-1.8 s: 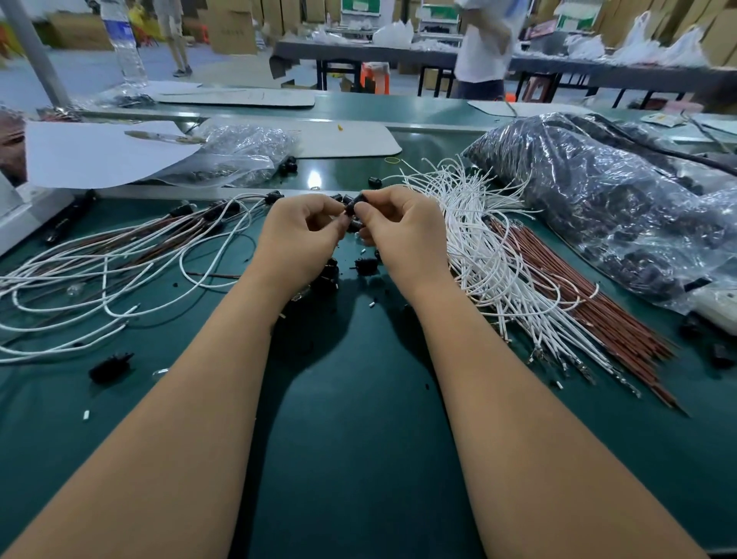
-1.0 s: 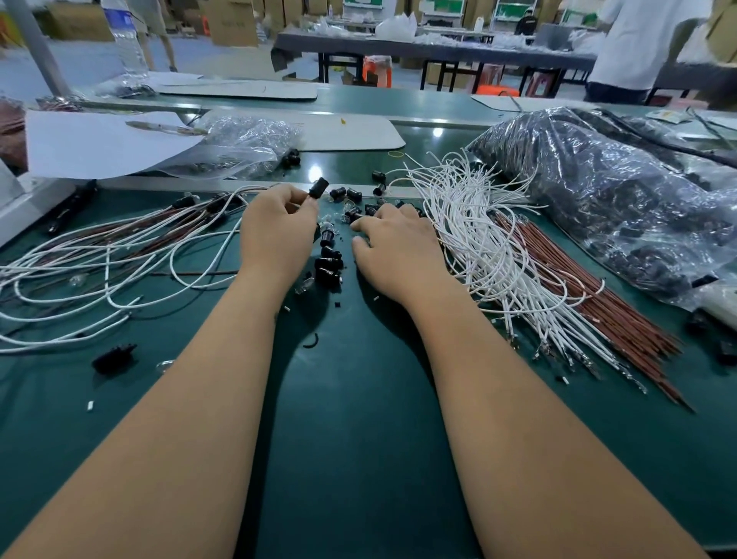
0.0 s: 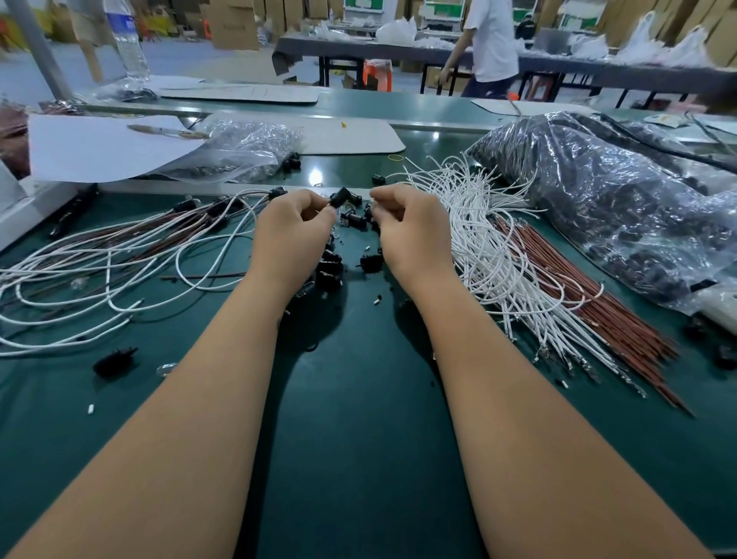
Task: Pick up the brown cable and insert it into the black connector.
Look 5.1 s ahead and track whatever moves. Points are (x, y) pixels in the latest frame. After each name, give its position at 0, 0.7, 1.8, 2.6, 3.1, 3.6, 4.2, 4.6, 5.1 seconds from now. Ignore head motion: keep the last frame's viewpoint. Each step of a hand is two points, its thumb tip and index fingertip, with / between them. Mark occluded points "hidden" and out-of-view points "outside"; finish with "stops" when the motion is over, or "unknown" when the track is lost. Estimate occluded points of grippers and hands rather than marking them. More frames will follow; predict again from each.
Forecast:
small black connector: (339, 198) (349, 200) (356, 202) (358, 205) (361, 211) (361, 217) (357, 217) (355, 217) (353, 209)
brown cable: (213, 277) (219, 275) (222, 274) (219, 273) (218, 275) (222, 274) (224, 273) (227, 273) (231, 275)
left hand: (332, 206)/(336, 216) (341, 208)/(344, 219) (345, 211)/(355, 220) (346, 211)/(356, 220) (346, 215)/(353, 227) (347, 216)/(355, 224) (347, 218)/(354, 228) (346, 217)/(357, 227) (343, 211)/(357, 223)
right hand: (375, 210)/(369, 190) (381, 187)/(390, 199) (386, 189)/(379, 182) (378, 200)/(369, 194) (376, 200)/(374, 203) (377, 207)/(376, 218) (372, 208)/(375, 220) (366, 206)/(371, 221) (362, 211)/(366, 204)

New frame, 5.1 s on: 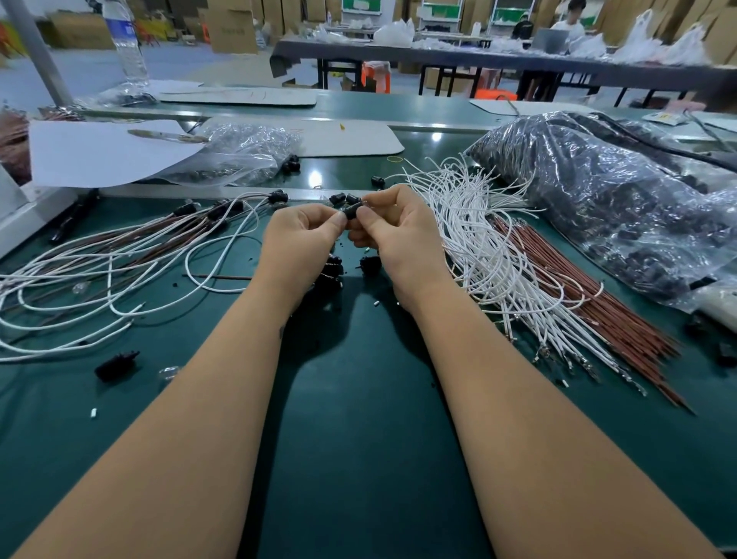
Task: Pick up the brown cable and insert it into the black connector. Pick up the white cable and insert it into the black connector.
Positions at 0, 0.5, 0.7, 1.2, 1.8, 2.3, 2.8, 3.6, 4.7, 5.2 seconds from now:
small black connector: (352, 211) (419, 181) (395, 180) (275, 195) stops
white cable: (190, 277) (201, 285) (162, 268) (216, 275) stops
brown cable: (233, 278) (344, 203) (307, 166) (207, 220) (213, 229) (213, 229) (213, 229) hidden hidden hidden
small black connector: hidden hidden hidden hidden hidden hidden hidden hidden (354, 198) (337, 199)
white cable: hidden hidden hidden hidden hidden hidden hidden (406, 183) (367, 196) (389, 189)
left hand: (343, 213)/(356, 225) (320, 215)/(322, 231) (291, 175)/(291, 197) (172, 246)/(164, 222) (364, 227)/(376, 225) (344, 222)/(363, 221) (342, 217)/(362, 201) (345, 192)/(349, 199) (348, 179)/(348, 208) (343, 201)/(344, 219)
right hand: (361, 213)/(365, 206) (427, 188)/(429, 186) (400, 191)/(407, 184) (387, 211)/(377, 205) (477, 227)/(465, 211) (484, 230)/(476, 214) (507, 174)/(499, 164) (461, 203)/(439, 178) (375, 201)/(364, 196) (405, 194)/(398, 192)

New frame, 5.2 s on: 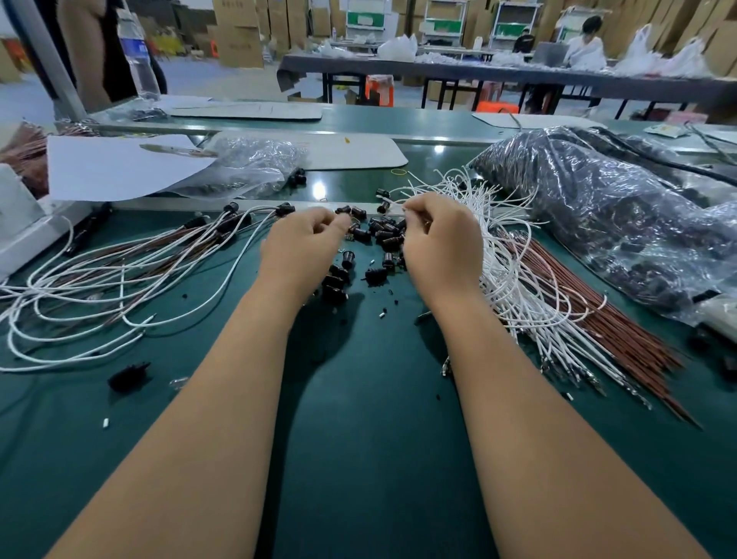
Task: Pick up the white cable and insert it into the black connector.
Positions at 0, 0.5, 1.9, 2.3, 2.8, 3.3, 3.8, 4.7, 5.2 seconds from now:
small black connector: (343, 213) (341, 214) (362, 223) (365, 219) (387, 214) (383, 207) (396, 213) (374, 221) (358, 226)
white cable: (394, 203) (379, 214) (378, 221) (378, 217) (346, 212) (369, 212) (345, 214) (338, 216) (386, 231)
left hand: (349, 215)/(349, 233) (333, 221)/(337, 196) (361, 234)/(366, 213) (353, 225)/(353, 203) (318, 208)/(319, 206) (359, 212)/(373, 197) (284, 211)/(297, 206) (288, 217)/(301, 210) (347, 232)/(358, 239)
right hand: (410, 208)/(402, 207) (389, 216)/(381, 210) (382, 228)/(383, 211) (386, 233)/(366, 204) (394, 216)/(388, 210) (391, 214)/(383, 200) (419, 220)/(408, 211) (395, 225)/(380, 214) (383, 225)/(384, 222)

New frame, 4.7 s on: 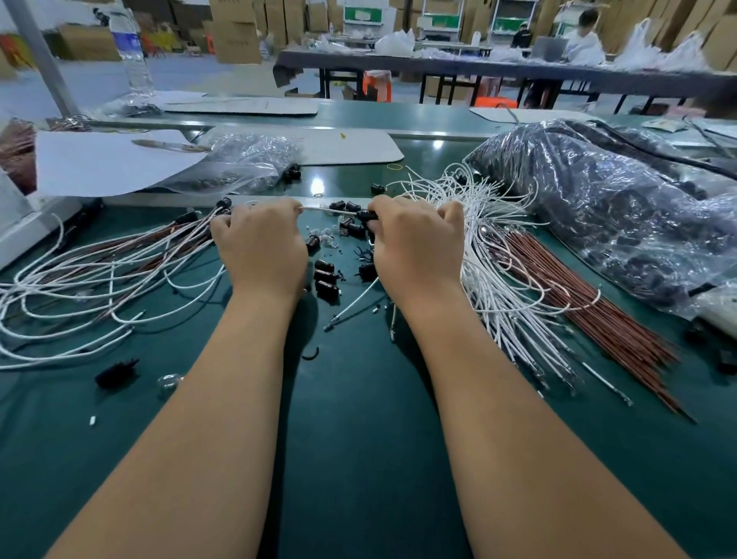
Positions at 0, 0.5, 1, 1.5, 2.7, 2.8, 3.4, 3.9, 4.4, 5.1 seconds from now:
small black connector: (367, 216) (351, 221) (334, 217) (330, 206) (325, 204) (324, 203) (337, 215) (348, 211) (354, 209) (359, 207)
white cable: (330, 211) (379, 226) (378, 230) (371, 222) (349, 216) (344, 208) (259, 263) (211, 300) (212, 303) (206, 316)
left hand: (280, 211)/(294, 205) (340, 227)/(351, 234) (324, 223)/(333, 220) (322, 213)/(327, 217) (314, 207)/(323, 211) (312, 205)/(323, 212) (324, 214)/(330, 215) (333, 212)/(336, 214) (340, 213)/(344, 211) (344, 209)/(349, 209)
right hand: (388, 219)/(373, 208) (376, 220)/(378, 216) (421, 222)/(393, 219) (398, 210)/(378, 206) (389, 211)/(382, 205) (357, 235)/(351, 216) (389, 207)/(384, 207) (397, 205)/(398, 197) (390, 205)/(390, 198) (377, 205)/(371, 201)

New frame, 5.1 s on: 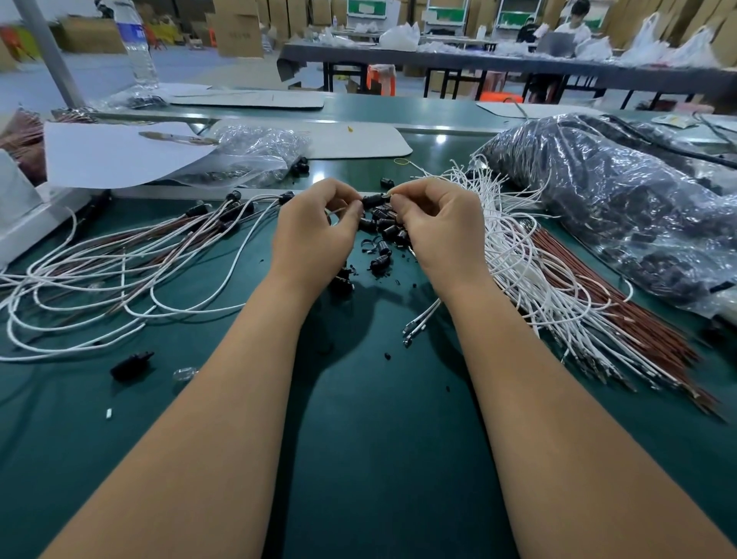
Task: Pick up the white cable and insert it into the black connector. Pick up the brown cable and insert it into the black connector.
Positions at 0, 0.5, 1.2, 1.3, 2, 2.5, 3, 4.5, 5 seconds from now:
small black connector: (373, 201) (377, 209) (378, 212) (382, 212) (430, 230) (463, 265) (457, 252) (368, 205) (372, 214)
white cable: (219, 309) (220, 309) (209, 311) (207, 309) (261, 302) (279, 291) (281, 294) (209, 319) (208, 318)
brown cable: hidden hidden hidden hidden hidden hidden (562, 220) (484, 178) (483, 183)
left hand: (358, 202)/(362, 202) (362, 211)/(364, 211) (372, 208)/(375, 212) (373, 210)/(383, 211) (417, 228)/(416, 232) (449, 255)/(448, 262) (446, 247)/(443, 255) (354, 203)/(357, 210) (358, 207)/(361, 223)
right hand: (391, 199)/(386, 194) (392, 200)/(389, 207) (382, 205)/(381, 204) (389, 203)/(386, 202) (541, 152)/(523, 146) (581, 260)/(583, 254) (594, 223)/(589, 216) (436, 189)/(434, 181) (439, 194)/(435, 187)

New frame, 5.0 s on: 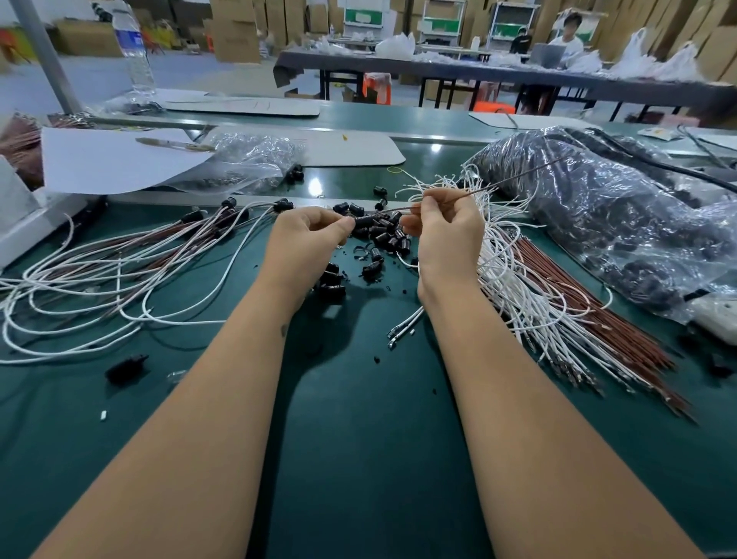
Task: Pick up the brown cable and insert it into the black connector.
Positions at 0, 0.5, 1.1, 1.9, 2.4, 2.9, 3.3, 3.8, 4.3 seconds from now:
small black connector: (364, 222) (359, 217) (366, 219) (385, 207) (370, 212) stops
white cable: (201, 323) (199, 325) (203, 322) (207, 305) (202, 314) stops
brown cable: (470, 194) (459, 181) (435, 198) (404, 206) (337, 214) (285, 240) (279, 246) (258, 267) (255, 279)
left hand: (350, 216)/(353, 230) (348, 212)/(350, 221) (354, 212)/(356, 223) (322, 211)/(316, 218) (319, 215)/(332, 211) (343, 214)/(348, 206) (349, 219)/(354, 216) (356, 219)/(357, 227) (357, 222)/(359, 234)
right hand: (428, 204)/(425, 197) (413, 209)/(409, 202) (378, 215)/(389, 203) (390, 205)/(386, 205) (372, 213)/(369, 207) (387, 197)/(386, 211) (389, 206)/(383, 204) (389, 203)/(385, 204) (385, 210)/(376, 218)

